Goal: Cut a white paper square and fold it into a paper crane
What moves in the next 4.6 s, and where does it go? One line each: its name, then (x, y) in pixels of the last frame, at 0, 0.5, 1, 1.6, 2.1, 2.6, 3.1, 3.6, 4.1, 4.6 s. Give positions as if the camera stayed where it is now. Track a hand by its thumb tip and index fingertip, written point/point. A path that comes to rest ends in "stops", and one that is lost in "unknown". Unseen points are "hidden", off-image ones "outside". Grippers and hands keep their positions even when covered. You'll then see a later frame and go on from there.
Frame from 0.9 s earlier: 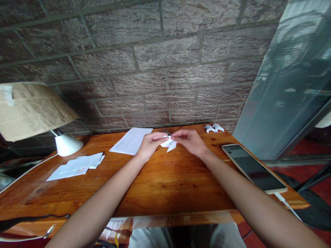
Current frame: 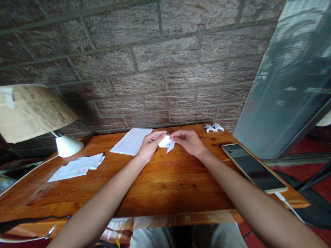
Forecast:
left hand: (166, 135)/(167, 131) (169, 139)/(169, 135) (167, 135)/(165, 133) (171, 140)/(170, 137) (168, 136)/(167, 138) (168, 135)/(162, 140) (169, 136)/(164, 132) (168, 137)/(162, 133) (167, 137)/(162, 135) (167, 138)/(164, 135)
right hand: (170, 138)/(169, 137) (171, 135)/(171, 133) (172, 136)/(170, 136) (171, 138)/(169, 136) (168, 144)/(171, 134) (163, 143)/(166, 144) (164, 147)/(168, 148) (166, 143)/(168, 143) (249, 161)/(245, 159) (167, 133)/(166, 131)

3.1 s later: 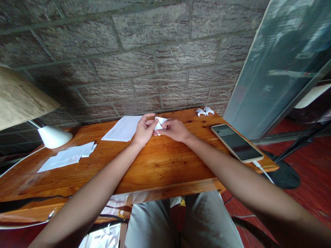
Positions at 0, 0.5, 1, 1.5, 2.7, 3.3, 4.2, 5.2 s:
right hand: (157, 131)/(161, 132) (158, 126)/(160, 126) (235, 136)/(231, 136) (159, 117)/(158, 115) (160, 119)/(160, 121) (160, 120)/(159, 122) stops

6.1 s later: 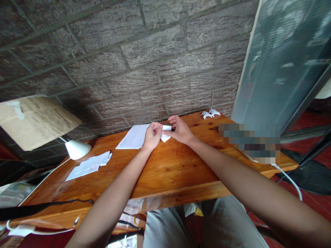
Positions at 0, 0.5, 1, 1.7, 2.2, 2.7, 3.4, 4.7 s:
right hand: (163, 132)/(167, 121) (162, 135)/(164, 136) (164, 131)/(164, 134) (164, 131)/(166, 132) (164, 131)/(163, 123) (165, 131)/(164, 132) (166, 127)/(165, 127) (167, 127)/(164, 126)

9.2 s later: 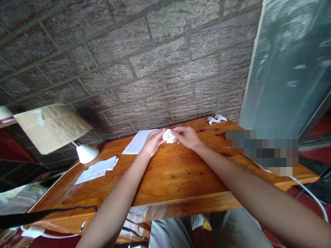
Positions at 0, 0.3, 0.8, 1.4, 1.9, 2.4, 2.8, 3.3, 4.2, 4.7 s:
partly folded white origami paper: (169, 136) (169, 137) (169, 138) (170, 138) (170, 138) (171, 131) (167, 134) (164, 134) stops
left hand: (166, 130)/(168, 130) (167, 132)/(169, 130) (168, 133)/(169, 132) (167, 134)/(169, 131) (168, 133)/(169, 131) (166, 130)/(167, 127) (166, 131)/(164, 128) (164, 130)/(161, 127) (165, 132)/(162, 129) (163, 130)/(160, 127)
right hand: (171, 132)/(169, 134) (171, 132)/(170, 136) (171, 132)/(172, 138) (170, 131)/(171, 138) (169, 131)/(171, 137) (174, 125)/(173, 128) (170, 130)/(167, 128) (166, 137)/(163, 130) (167, 135)/(164, 132) (167, 134)/(164, 132)

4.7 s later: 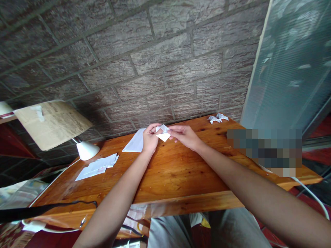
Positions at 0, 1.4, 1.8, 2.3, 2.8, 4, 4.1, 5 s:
partly folded white origami paper: (163, 133) (168, 137) (169, 137) (169, 138) (170, 138) (170, 138) (170, 138) (170, 135)
left hand: (164, 128)/(161, 125) (167, 130)/(167, 127) (168, 131)/(168, 129) (169, 133)/(169, 129) (169, 133)/(170, 129) (166, 133)/(168, 130) (167, 133)/(169, 130) (169, 132)/(168, 126)
right hand: (168, 132)/(164, 130) (171, 131)/(170, 133) (172, 131)/(170, 133) (172, 131)/(170, 133) (169, 130)/(172, 133) (170, 130)/(171, 133) (170, 131)/(171, 133) (171, 128)/(170, 129)

